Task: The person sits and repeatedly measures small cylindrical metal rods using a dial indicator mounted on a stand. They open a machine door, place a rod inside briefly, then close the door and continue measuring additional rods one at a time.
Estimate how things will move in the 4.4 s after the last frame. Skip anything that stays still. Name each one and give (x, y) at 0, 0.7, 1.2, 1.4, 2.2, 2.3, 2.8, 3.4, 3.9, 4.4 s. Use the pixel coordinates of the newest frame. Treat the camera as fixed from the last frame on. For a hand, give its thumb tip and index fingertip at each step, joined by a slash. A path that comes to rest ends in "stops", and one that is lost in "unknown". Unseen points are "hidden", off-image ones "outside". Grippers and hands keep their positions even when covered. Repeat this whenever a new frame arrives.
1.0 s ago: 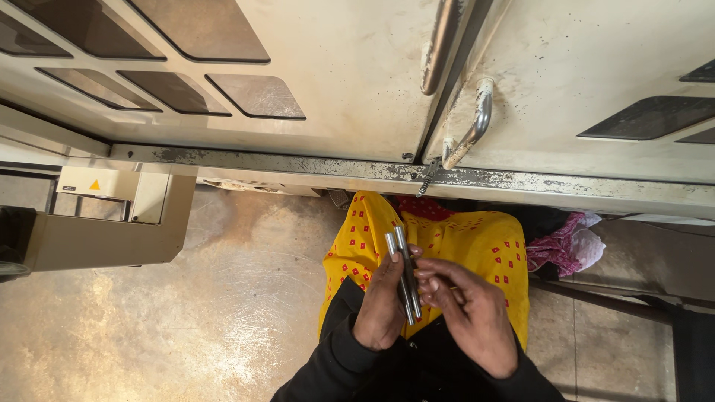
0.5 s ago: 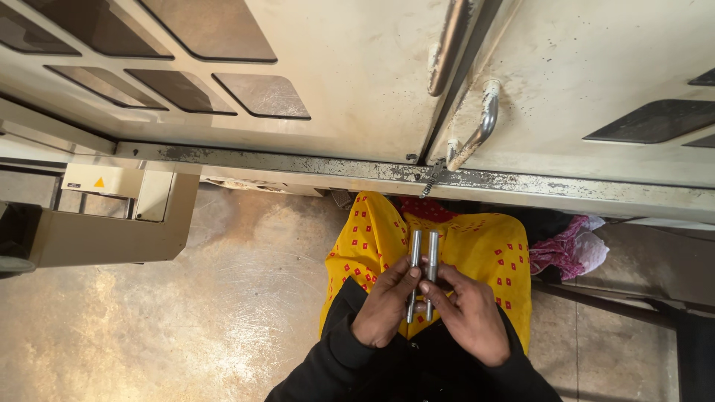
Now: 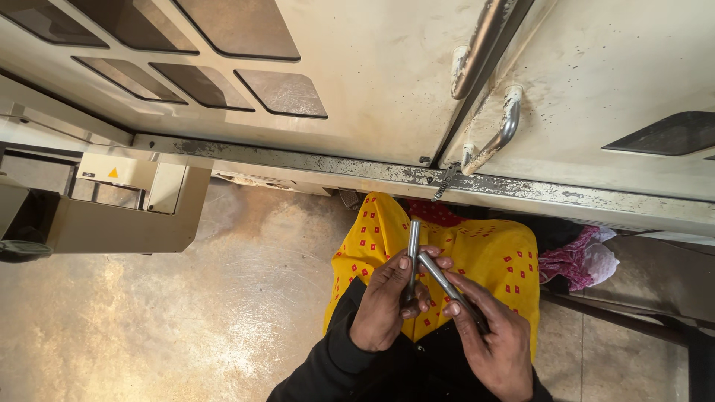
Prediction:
cylindrical steel rod: (411, 264) (408, 267) (408, 265) (403, 266) (405, 271) (406, 277) (415, 277) (417, 279) (426, 283) (453, 293)
cylindrical steel rod: (450, 290) (446, 290) (444, 292) (440, 295) (462, 288) (476, 285) (509, 269) outside outside outside
left hand: (404, 257)/(431, 255) (400, 260)/(430, 261) (400, 260)/(429, 260) (400, 266)/(428, 267) (405, 268)/(428, 261) (398, 264)/(431, 266) (403, 264)/(437, 267) (419, 281)/(434, 277) (431, 284)/(441, 283) (459, 294)/(468, 297)
right hand: (454, 304)/(456, 274) (454, 306)/(449, 280) (452, 306)/(446, 282) (449, 302)/(439, 286) (470, 289)/(453, 277) (479, 291)/(460, 278) (515, 274)/(489, 275) outside outside outside

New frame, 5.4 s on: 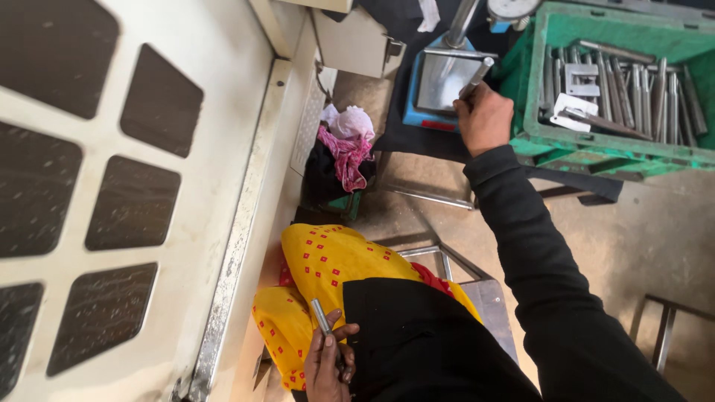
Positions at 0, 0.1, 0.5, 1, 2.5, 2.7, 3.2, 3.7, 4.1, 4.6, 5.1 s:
cylindrical steel rod: (473, 83) (473, 78) (472, 64) (473, 56) (433, 162) (435, 170) (467, 106) (473, 84) (474, 82) (478, 66) (481, 51)
right hand: (455, 102)/(465, 97) (455, 97)/(467, 92) (455, 86)/(465, 79) (455, 77)/(465, 72) (425, 161)/(431, 168) (427, 173)/(424, 182) (451, 106)/(455, 98) (456, 99)/(464, 90) (452, 97)/(462, 87) (456, 81)/(465, 72) (457, 69)/(466, 62)

